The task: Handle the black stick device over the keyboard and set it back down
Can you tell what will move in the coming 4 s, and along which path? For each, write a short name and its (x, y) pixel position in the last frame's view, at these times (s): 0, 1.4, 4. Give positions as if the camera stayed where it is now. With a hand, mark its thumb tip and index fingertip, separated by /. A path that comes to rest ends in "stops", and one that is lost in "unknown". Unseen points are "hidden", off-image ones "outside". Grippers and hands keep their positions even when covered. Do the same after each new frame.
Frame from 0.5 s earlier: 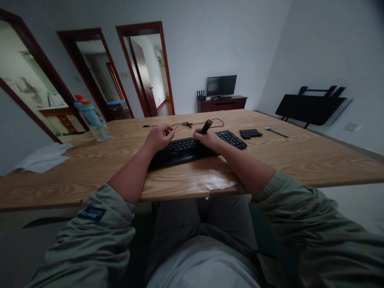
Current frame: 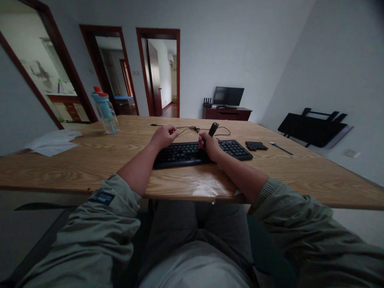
black stick-shaped keycap puller: (212, 130) (200, 127) (289, 125)
right hand: (198, 133)/(201, 139) (195, 131)/(194, 137) (275, 133)/(276, 134)

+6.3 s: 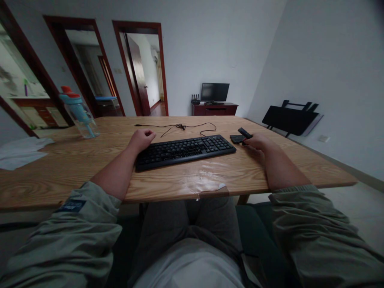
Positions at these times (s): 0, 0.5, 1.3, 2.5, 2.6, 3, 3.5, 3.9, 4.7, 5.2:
black stick-shaped keycap puller: (245, 134) (244, 133) (244, 134) (244, 133) (244, 132) (240, 132) (205, 114) (192, 125) (196, 127) (197, 127)
left hand: (156, 134)/(155, 138) (156, 134)/(155, 138) (156, 134)/(155, 138) (156, 135)/(155, 138) (157, 135)/(155, 138) (156, 135)/(155, 138) (166, 137)/(165, 141) (180, 147)/(178, 145) (178, 148)/(178, 146) (180, 150)/(181, 149)
right hand: (243, 142)/(245, 143) (242, 143)/(242, 141) (242, 143)/(244, 143) (242, 142)/(242, 140) (240, 141)/(241, 140) (236, 140)/(239, 139) (197, 126)/(202, 128) (182, 133)/(186, 136) (184, 133)/(189, 138) (185, 133)/(191, 139)

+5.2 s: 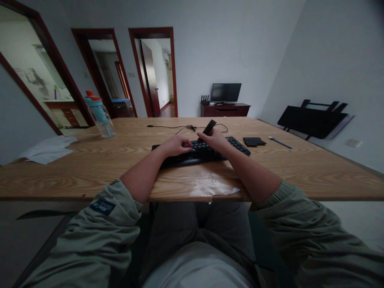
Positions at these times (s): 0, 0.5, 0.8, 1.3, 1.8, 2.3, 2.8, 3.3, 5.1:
black stick-shaped keycap puller: (209, 128) (208, 129) (207, 128) (207, 129) (204, 130) (200, 127) (202, 126) (198, 127) (291, 123)
left hand: (192, 151)/(192, 150) (192, 152)/(193, 151) (191, 152)/(193, 152) (192, 151)/(193, 152) (190, 152)/(192, 153) (193, 152)/(194, 153) (177, 136)/(175, 141) stops
right hand: (197, 134)/(202, 140) (196, 135)/(200, 139) (196, 136)/(201, 140) (196, 136)/(201, 139) (195, 138)/(199, 141) (193, 136)/(194, 138) (191, 131)/(194, 136) (188, 130)/(192, 137) (274, 121)/(276, 130)

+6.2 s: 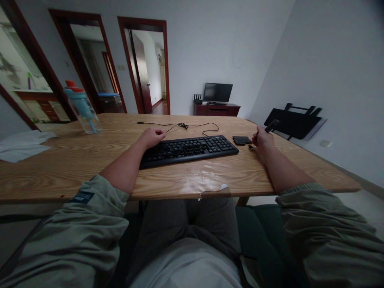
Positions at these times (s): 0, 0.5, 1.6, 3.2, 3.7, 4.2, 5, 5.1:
black stick-shaped keycap puller: (272, 126) (272, 126) (275, 121) (252, 137) (251, 137) (256, 119) (197, 127) (197, 127)
left hand: (167, 135)/(165, 138) (168, 136)/(165, 139) (167, 135)/(165, 138) (167, 135)/(165, 138) (167, 135)/(165, 139) (169, 134)/(167, 137) (152, 135)/(152, 137) (160, 137)/(162, 137)
right hand: (258, 127)/(257, 133) (256, 127)/(256, 133) (263, 127)/(264, 131) (249, 146)/(249, 145) (249, 147)/(249, 146) (246, 125)/(244, 129) (184, 134)/(191, 141) (183, 134)/(190, 141)

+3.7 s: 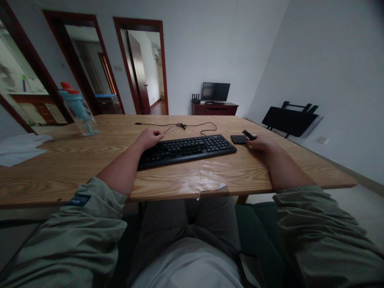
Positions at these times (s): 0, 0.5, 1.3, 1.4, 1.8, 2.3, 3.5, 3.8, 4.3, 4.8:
black stick-shaped keycap puller: (249, 135) (253, 117) (194, 127) (195, 127) (196, 127) (195, 128) (194, 129) (192, 129) (186, 125) (183, 125)
left hand: (165, 136)/(163, 140) (167, 135)/(165, 138) (150, 136)/(150, 138) (158, 138)/(159, 138) (174, 149)/(176, 149) (176, 149)/(177, 150) (175, 150)/(176, 151) (176, 150)/(177, 152) (176, 150)/(177, 151) (147, 129)/(147, 133)
right hand: (247, 145)/(247, 144) (243, 124)/(242, 128) (181, 134)/(189, 141) (181, 134)/(188, 141) (181, 132)/(188, 141) (181, 133)/(188, 141) (180, 136)/(187, 142) (179, 137)/(187, 143) (177, 133)/(178, 134) (173, 128)/(175, 134)

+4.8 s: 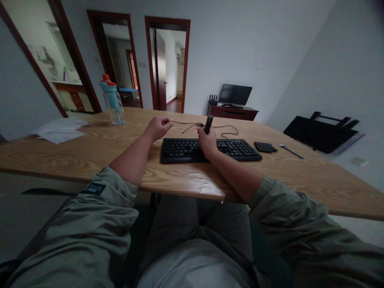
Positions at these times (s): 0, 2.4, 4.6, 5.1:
black stick-shaped keycap puller: (208, 125) (309, 134) (284, 147) hidden
right hand: (198, 127)/(199, 133) (295, 130)/(293, 138) (280, 156)/(287, 153) unknown

